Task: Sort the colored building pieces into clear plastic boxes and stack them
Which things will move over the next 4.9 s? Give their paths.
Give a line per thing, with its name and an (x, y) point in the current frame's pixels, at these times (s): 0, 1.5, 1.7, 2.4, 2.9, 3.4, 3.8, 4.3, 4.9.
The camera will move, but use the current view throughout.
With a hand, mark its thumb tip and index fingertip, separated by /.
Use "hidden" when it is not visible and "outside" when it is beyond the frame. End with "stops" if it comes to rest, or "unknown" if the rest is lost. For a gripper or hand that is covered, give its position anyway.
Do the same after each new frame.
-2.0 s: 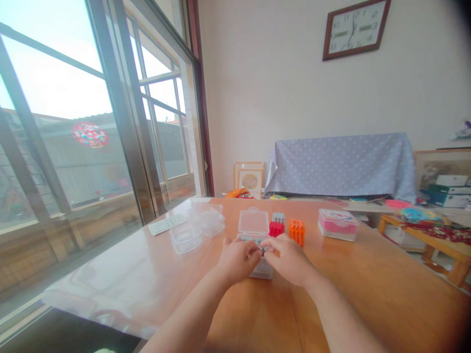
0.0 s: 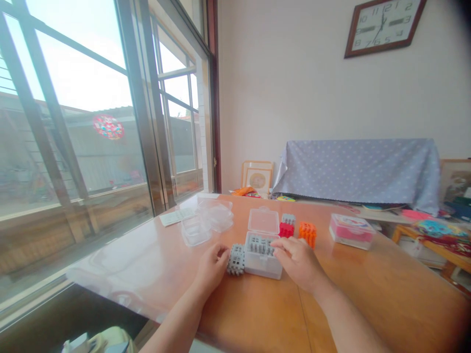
gray waffle building piece: (235, 263) (237, 265) (236, 262) (265, 236) (275, 242) (272, 246) (273, 248) (275, 249) hidden
left hand: (229, 252)/(230, 256) (235, 264)/(237, 257) (233, 259)/(233, 253) (263, 232)/(263, 226) (269, 246)/(271, 242) (269, 248)/(272, 248) (272, 247)/(268, 258) (275, 248)/(272, 257) (258, 239)/(258, 241)
right hand: (279, 249)/(272, 248) (279, 248)/(272, 244) (280, 247)/(272, 243) (284, 245)/(274, 240) (286, 243)/(280, 240) (290, 240)/(284, 238) stops

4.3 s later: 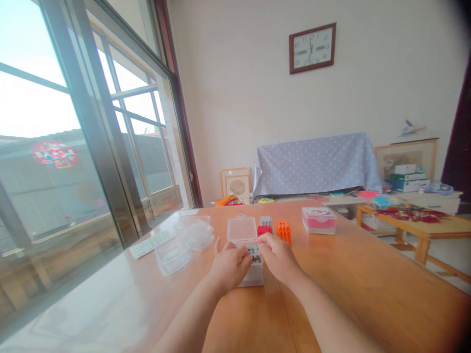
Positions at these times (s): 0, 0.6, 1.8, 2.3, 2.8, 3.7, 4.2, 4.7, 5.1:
gray waffle building piece: hidden hidden (217, 280) hidden hidden (233, 250) (229, 255) (230, 256) (233, 256)
left hand: (251, 257)/(250, 266) (234, 251)/(235, 253) (223, 282)/(218, 266) unknown

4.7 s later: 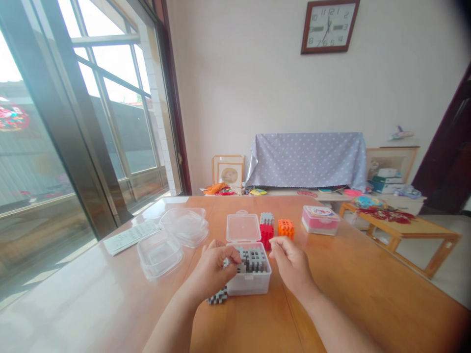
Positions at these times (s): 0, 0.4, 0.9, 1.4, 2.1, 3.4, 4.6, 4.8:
gray waffle building piece: hidden hidden hidden hidden hidden (216, 268) (239, 260) (239, 260)
left hand: (233, 266)/(240, 266) (231, 265)/(239, 262) (233, 267)/(240, 271) (244, 281)/(243, 274) (245, 277)/(242, 275) (214, 274)/(213, 261) (233, 261)/(232, 260) (233, 265)/(234, 263)
right hand: (274, 244)/(270, 246) (275, 244)/(270, 246) (271, 249)/(267, 247) (259, 268)/(253, 252) (263, 277)/(253, 265) (259, 264)/(255, 259) (261, 259)/(257, 257) (261, 259)/(257, 257)

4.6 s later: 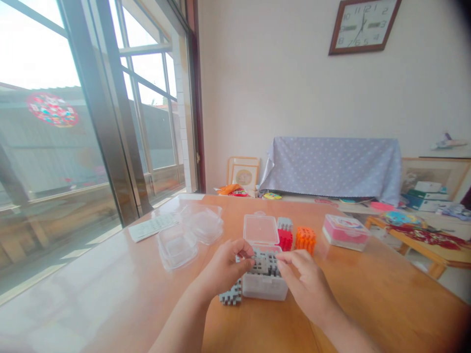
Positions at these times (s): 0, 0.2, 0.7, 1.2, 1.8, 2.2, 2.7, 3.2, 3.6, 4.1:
gray waffle building piece: hidden hidden hidden hidden hidden hidden (236, 260) (230, 260) (231, 258) (243, 242)
left hand: (252, 262)/(251, 260) (251, 266)/(252, 263) (251, 268)/(253, 267) (254, 271)/(254, 273) (257, 286)/(254, 276) (254, 287)/(255, 278) (248, 267)/(249, 258) (228, 263)/(227, 257) (224, 261)/(224, 254) (235, 243)/(235, 242)
right hand: (282, 264)/(278, 261) (282, 264)/(278, 261) (279, 267)/(276, 266) (283, 266)/(277, 267) (282, 279)/(271, 270) (283, 281)/(272, 269) (282, 277)/(274, 263) (282, 267)/(278, 261) (283, 265)/(279, 260) (289, 258)/(285, 253)

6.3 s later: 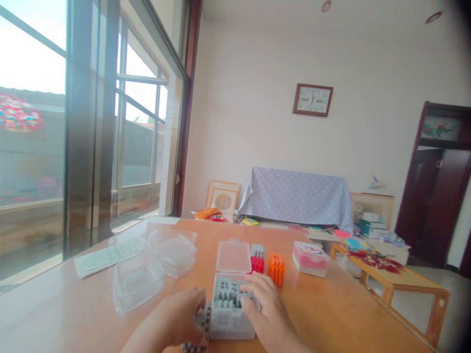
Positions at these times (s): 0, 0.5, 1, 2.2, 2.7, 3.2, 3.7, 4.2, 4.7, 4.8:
gray waffle building piece: (203, 318) (203, 313) (201, 317) (242, 289) (239, 292) (235, 301) (233, 303) (232, 306) hidden hidden
left hand: (198, 343)/(202, 313) (196, 326)/(203, 309) (197, 311)/(205, 305) (233, 286)/(234, 286) (226, 299)/(234, 299) (226, 303)/(233, 302) (226, 306)/(237, 303) (239, 317)/(238, 310) (240, 332)/(237, 317) (237, 333)/(236, 317)
right hand: (246, 300)/(241, 293) (245, 301)/(241, 293) (248, 298)/(244, 289) (252, 291)/(250, 279) (252, 289)/(249, 286) (254, 298)/(251, 297) (256, 300)/(250, 306) (257, 302)/(253, 309) (248, 318)/(252, 315) (248, 316)/(253, 314)

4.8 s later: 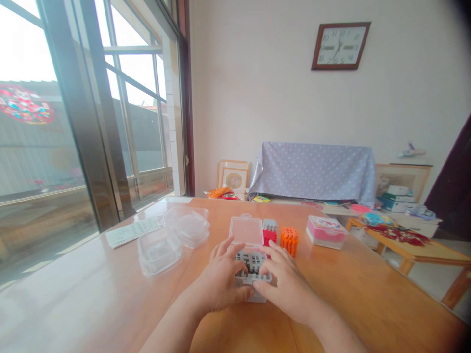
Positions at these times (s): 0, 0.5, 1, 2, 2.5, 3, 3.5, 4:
left hand: (249, 296)/(248, 283) (244, 295)/(247, 284) (244, 296)/(247, 282) (218, 264)/(226, 262) (231, 273)/(240, 274) (235, 269)/(239, 269) (209, 274)/(213, 265) (208, 279)/(212, 274)
right hand: (260, 283)/(264, 281) (259, 284)/(263, 278) (259, 283)/(262, 278) (265, 267)/(262, 269) (266, 270)/(265, 279) (265, 272)/(263, 279) (266, 265)/(263, 268) (263, 267)/(261, 266)

